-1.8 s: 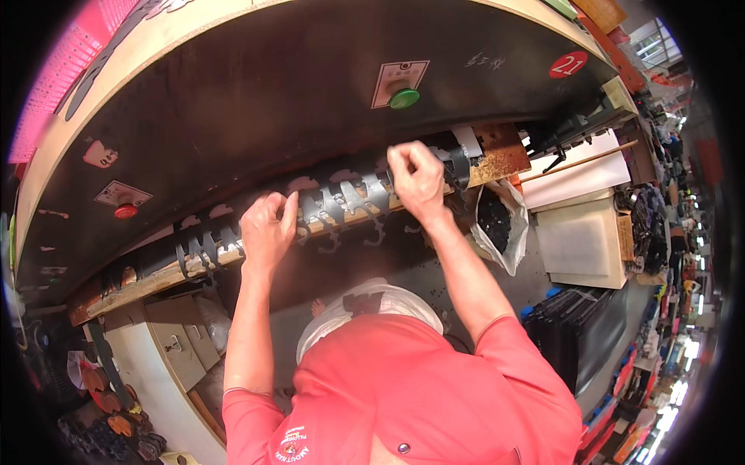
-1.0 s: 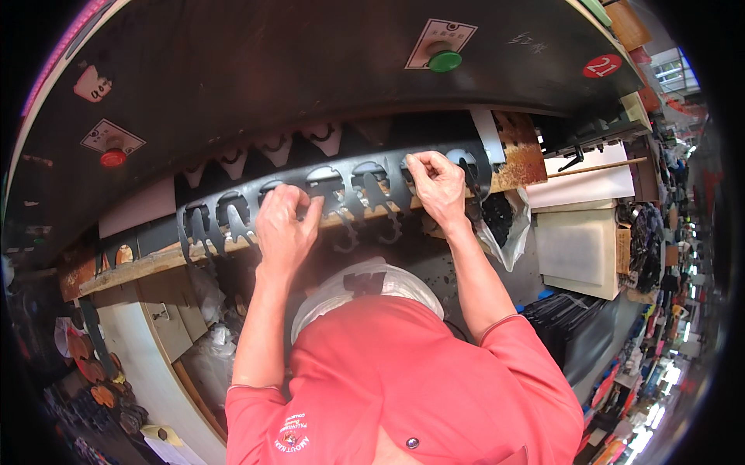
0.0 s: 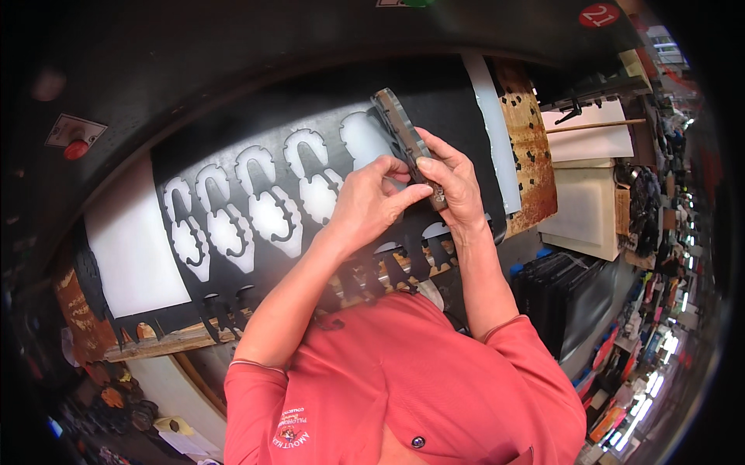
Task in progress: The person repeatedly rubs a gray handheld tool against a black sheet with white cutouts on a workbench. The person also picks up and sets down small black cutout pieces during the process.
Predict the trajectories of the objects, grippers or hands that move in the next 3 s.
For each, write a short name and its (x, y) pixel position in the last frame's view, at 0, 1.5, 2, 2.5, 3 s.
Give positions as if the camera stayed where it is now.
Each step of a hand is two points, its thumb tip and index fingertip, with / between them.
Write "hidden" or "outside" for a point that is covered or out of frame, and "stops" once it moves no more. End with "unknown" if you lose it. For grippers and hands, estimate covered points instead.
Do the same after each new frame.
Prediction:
gray metal sole-shaped cutting die: (407, 145) (432, 138) (414, 146) (438, 130) (436, 142)
small black cutout piece: hidden (130, 219) (89, 265) hidden hidden
left hand: (424, 189)/(403, 173) (128, 250)/(133, 250) (83, 263)/(80, 262) (252, 204)/(234, 174) (243, 206)/(230, 176)
right hand: (420, 163)/(410, 134) (447, 152)/(434, 127) (418, 166)/(420, 130) (427, 168)/(446, 131) (431, 180)/(444, 136)

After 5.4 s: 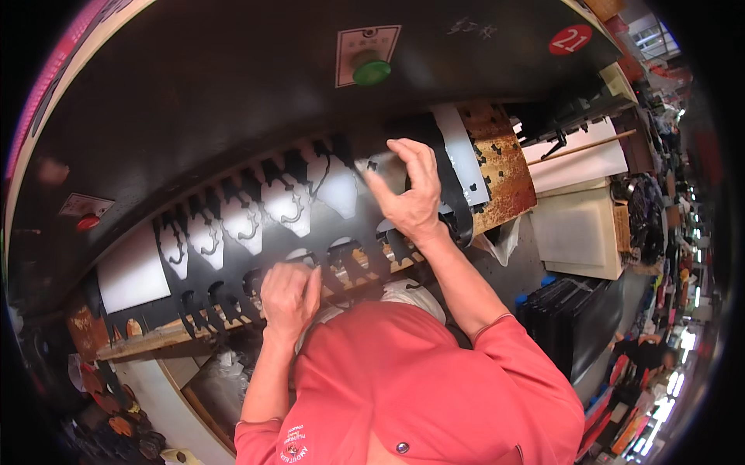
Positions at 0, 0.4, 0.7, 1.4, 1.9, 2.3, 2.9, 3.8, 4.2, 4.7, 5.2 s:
gray metal sole-shaped cutting die: (385, 170) (388, 170) (390, 171) (395, 172) (401, 143) (409, 136) (417, 138) (431, 142) (422, 139) (418, 135) (416, 133)
rusty sliding tray with white cutting board: (291, 232) (301, 230) (295, 226) (288, 229) (284, 246) (282, 244) (282, 244) (282, 244) (282, 244) (282, 244) (282, 230)
small black cutout piece: hidden hidden hidden hidden hidden hidden (326, 168) (106, 240) (88, 262) hidden hidden
left hand: (314, 271)/(309, 277) (306, 244)/(297, 257) (311, 242)/(301, 252) (322, 255)/(307, 265) (325, 274)/(310, 280) (421, 180)/(403, 172) (325, 188)/(332, 196) (104, 254)/(106, 255) (89, 266)/(90, 277) (136, 239)/(129, 233) (256, 269)/(259, 279)
right hand: (371, 171)/(390, 141) (388, 185)/(394, 188) (390, 208)/(396, 213) (398, 184)/(407, 170) (403, 159)/(401, 133) (424, 147)/(410, 130) (431, 139)/(414, 129) (448, 149)/(433, 137) (440, 152)/(425, 133) (410, 169)/(423, 135) (412, 161)/(430, 134)

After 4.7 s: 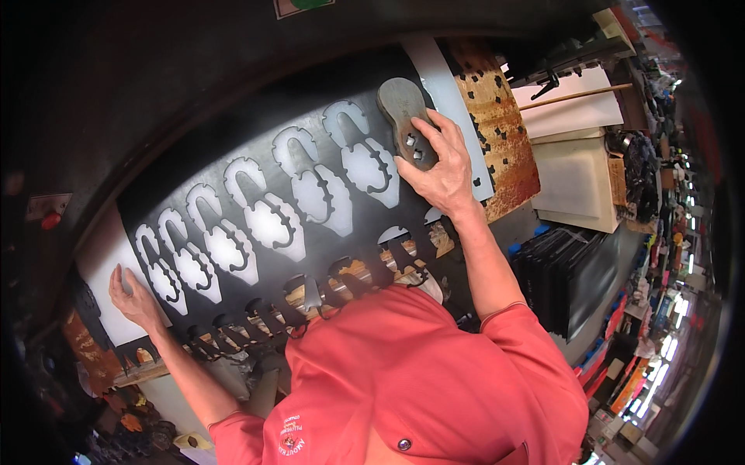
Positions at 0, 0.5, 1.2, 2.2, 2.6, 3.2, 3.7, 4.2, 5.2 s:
gray metal sole-shaped cutting die: (409, 122) (406, 120) hidden hidden (404, 133) (440, 128) (440, 126) (438, 127) (420, 111)
large black sheet with cutouts: (303, 215) (291, 211) (306, 215) (314, 216) (291, 219) (290, 206) stops
rusty sliding tray with white cutting board: (279, 232) (269, 217) (280, 213) (281, 220) (270, 222) (261, 227) stops
small black cutout piece: hidden hidden hidden hidden hidden hidden (428, 150) (327, 173) (114, 256)
left hand: (126, 272)/(117, 266) (251, 292)/(256, 302) (297, 267)/(290, 279) (302, 269)/(292, 281) (310, 282)/(298, 288) (427, 169)/(413, 148) (418, 157)/(419, 156) (329, 191)/(338, 196) (116, 283)/(118, 276)
right hand: (401, 161)/(415, 122) (403, 153)/(423, 120) (382, 168)/(392, 166) (402, 213)/(409, 216) (389, 154)/(410, 112) (445, 142)/(441, 111) (445, 135)/(440, 108) (440, 140)/(440, 109) (418, 139)/(427, 106)

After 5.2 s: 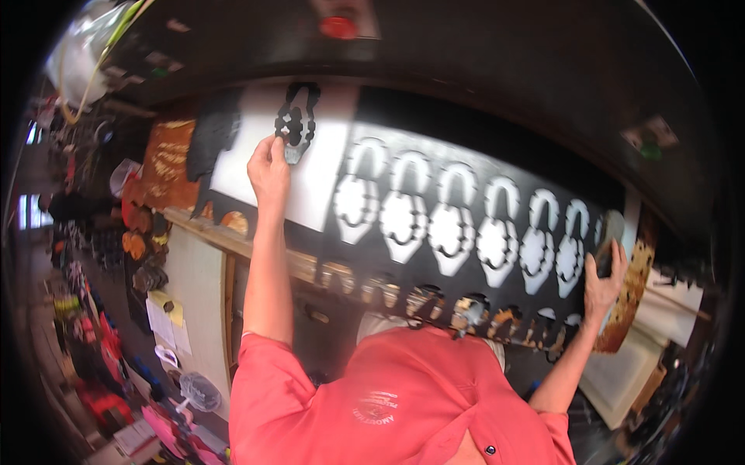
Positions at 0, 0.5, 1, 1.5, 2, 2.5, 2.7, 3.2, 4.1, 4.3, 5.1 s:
gray metal sole-shaped cutting die: (608, 241) (612, 244) (610, 239) (600, 267) (589, 248) (540, 219) (519, 208) (396, 143) (373, 168) stops
large black sheet with cutouts: (471, 232) (471, 232) (471, 232) (478, 223) (488, 224) (472, 212) (466, 204) (457, 192) (483, 217) (484, 237) (471, 258)
rusty sliding tray with white cutting board: (402, 221) (402, 221) (402, 221) (402, 221) (402, 221) (402, 221) (402, 221) (402, 221) (410, 209) (409, 207) (407, 234)
small black cutout piece: (297, 119) (229, 122) hidden hidden hidden hidden hidden hidden hidden hidden hidden
left hand: (277, 141)/(281, 137) (219, 127)/(211, 125) (252, 122)/(243, 109) (427, 190)/(417, 143) (420, 236)/(415, 191) (352, 195)/(354, 160) (356, 202)/(356, 165) (357, 205)/(353, 163) (367, 270)/(365, 271) (381, 269)/(372, 273) (381, 243)/(369, 253)
right hand: (592, 257)/(613, 241) (600, 260)/(619, 242) (594, 255)/(615, 239) (583, 278)/(607, 262) (567, 274)/(593, 252) (519, 254)/(542, 216) (495, 244)/(519, 210) (369, 180)/(386, 140) (388, 228)/(401, 192) (431, 209)/(442, 190) (526, 242)/(526, 240)

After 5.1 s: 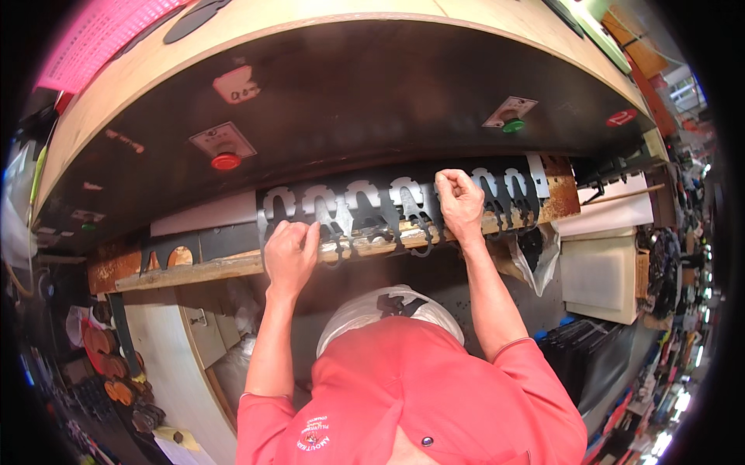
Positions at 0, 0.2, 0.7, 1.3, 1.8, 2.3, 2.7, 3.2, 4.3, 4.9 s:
gray metal sole-shaped cutting die: (288, 166) (288, 166) (288, 166) (306, 142) (322, 134) (323, 138) (323, 139) (354, 138) (341, 148) hidden
large black sheet with cutouts: (396, 203) (394, 209) (375, 190) (383, 147) (383, 147) (383, 147) (383, 147) (383, 147) (383, 147) (403, 207)
rusty sliding tray with white cutting board: (338, 227) (339, 225) (327, 219) (320, 206) (320, 206) (320, 206) (320, 206) (320, 206) (320, 206) (334, 222)
small black cutout piece: hidden hidden hidden hidden (300, 120) (279, 143) (203, 195) (197, 150) (155, 163) hidden
left hand: (315, 226)/(307, 240) (317, 227)/(310, 239) (329, 237)/(320, 249) (283, 203)/(280, 184) (341, 165)/(327, 163) (280, 184)/(285, 187) (224, 228)/(229, 228) (196, 185)/(200, 178) (271, 223)/(272, 220) (317, 244)/(315, 245)
right hand: (438, 177)/(438, 177) (441, 179)/(441, 178) (405, 169)/(405, 163) (302, 176)/(313, 138) (332, 151)/(333, 135) (329, 155)/(332, 139) (332, 155)/(335, 139) (366, 155)/(363, 138) (334, 189)/(343, 153) (505, 113)/(503, 124)

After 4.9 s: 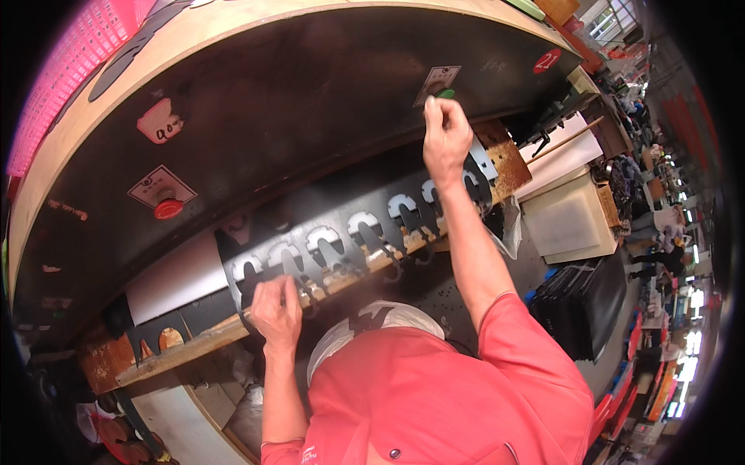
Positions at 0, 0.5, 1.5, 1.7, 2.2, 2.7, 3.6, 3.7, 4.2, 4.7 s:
gray metal sole-shaped cutting die: hidden hidden (260, 193) (263, 178) (286, 158) (284, 159) (279, 163) stops
large black sheet with cutouts: (355, 221) (358, 232) (391, 158) stops
rusty sliding tray with white cutting board: (297, 256) (307, 266) (342, 195) (370, 172) stops
small black cutout piece: hidden hidden hidden hidden hidden hidden hidden hidden (273, 205) (265, 219)
left hand: (288, 281)/(287, 282) (284, 275)/(282, 274) (244, 231)/(241, 221) (248, 207)/(247, 202) (273, 176)/(276, 184) (270, 177)/(269, 179) (283, 168)/(274, 161) (283, 169)/(274, 160) (284, 169)/(272, 155) (244, 194)/(236, 184)
right hand: (421, 105)/(421, 115) (391, 198)/(397, 206) (261, 219)/(270, 182) (262, 217)/(270, 180) (284, 178)/(283, 164) (281, 173)/(281, 165) (275, 185)/(275, 173) (275, 184)/(277, 171) (276, 184)/(282, 168) (277, 192)/(279, 171)

